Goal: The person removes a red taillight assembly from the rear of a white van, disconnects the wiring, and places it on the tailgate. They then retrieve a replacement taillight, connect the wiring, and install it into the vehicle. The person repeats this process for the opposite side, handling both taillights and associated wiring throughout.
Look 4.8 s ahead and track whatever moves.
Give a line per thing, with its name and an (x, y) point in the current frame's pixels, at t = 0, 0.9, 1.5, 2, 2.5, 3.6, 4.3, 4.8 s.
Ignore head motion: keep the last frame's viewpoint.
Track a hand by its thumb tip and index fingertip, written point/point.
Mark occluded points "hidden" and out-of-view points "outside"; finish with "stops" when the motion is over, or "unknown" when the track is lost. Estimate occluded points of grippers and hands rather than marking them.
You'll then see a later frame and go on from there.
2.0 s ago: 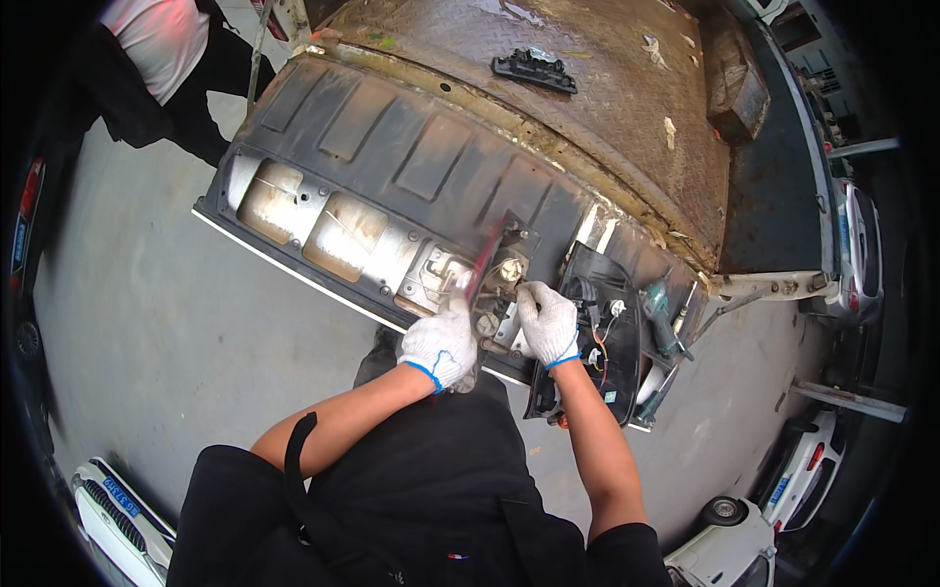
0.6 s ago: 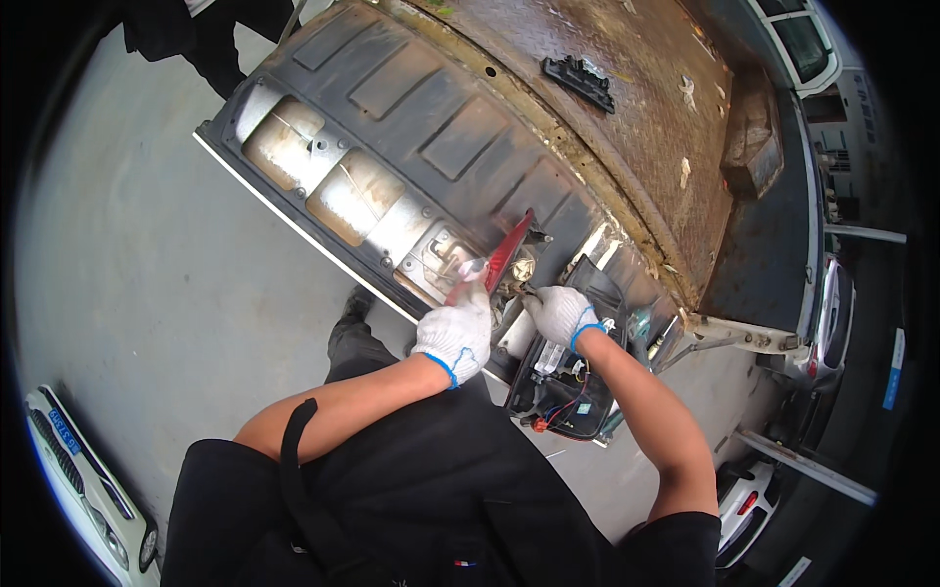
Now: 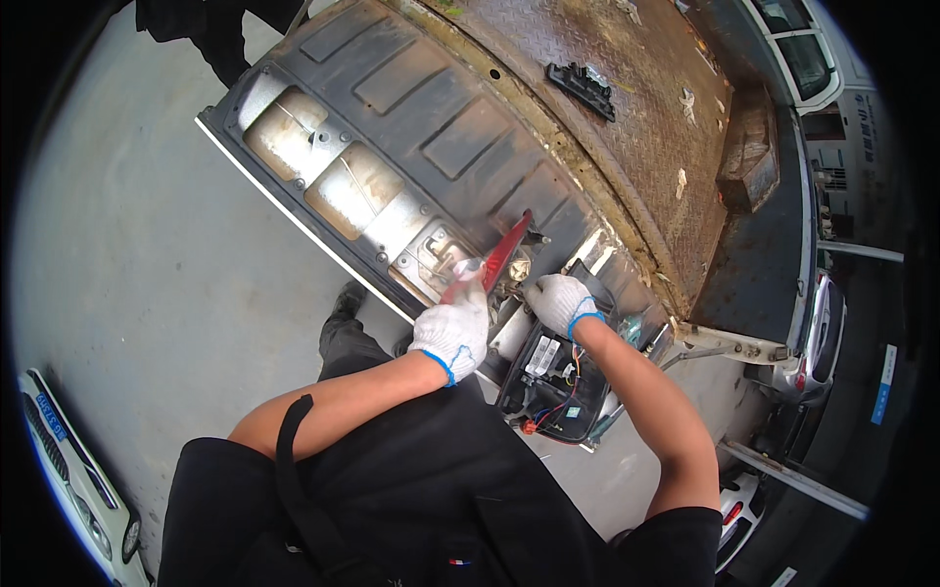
right hand: (528, 287)/(538, 299) (527, 288)/(534, 282) (531, 300)/(537, 302) (525, 306)/(527, 302) (528, 307)/(533, 303) (535, 306)/(535, 293) (529, 285)/(536, 274) (540, 304)/(539, 301)

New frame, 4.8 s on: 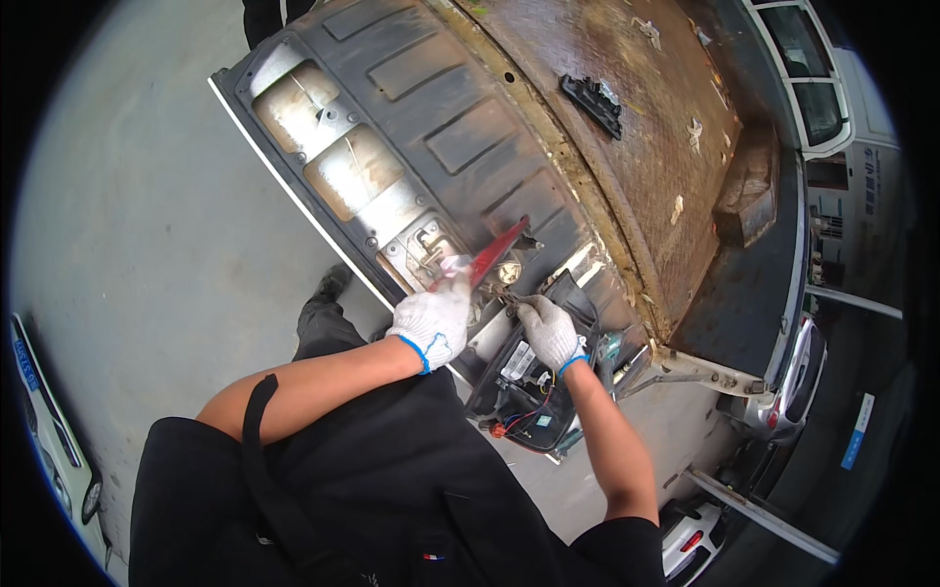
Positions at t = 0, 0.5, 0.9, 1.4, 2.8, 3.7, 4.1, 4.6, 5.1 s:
right hand: (523, 307)/(522, 304) (519, 307)/(517, 309) (519, 309)/(515, 314) (518, 310)/(513, 316) (527, 287)/(532, 283) (530, 295)/(534, 286) (520, 308)/(522, 304) stops

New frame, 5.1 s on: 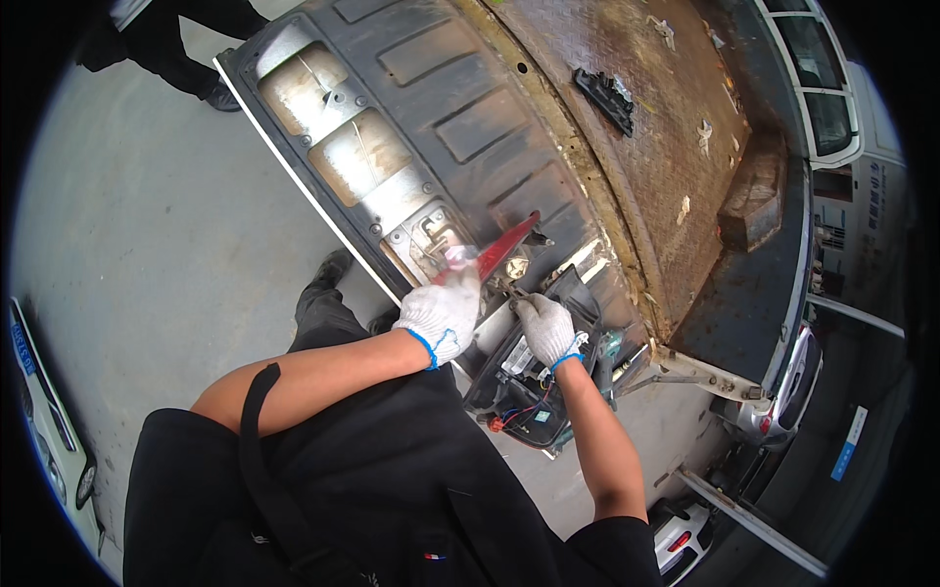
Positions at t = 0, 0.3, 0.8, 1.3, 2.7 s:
right hand: (522, 302)/(522, 304) (520, 302)/(521, 304) (531, 280)/(529, 274) (520, 304)/(517, 305) (514, 305)/(514, 308)

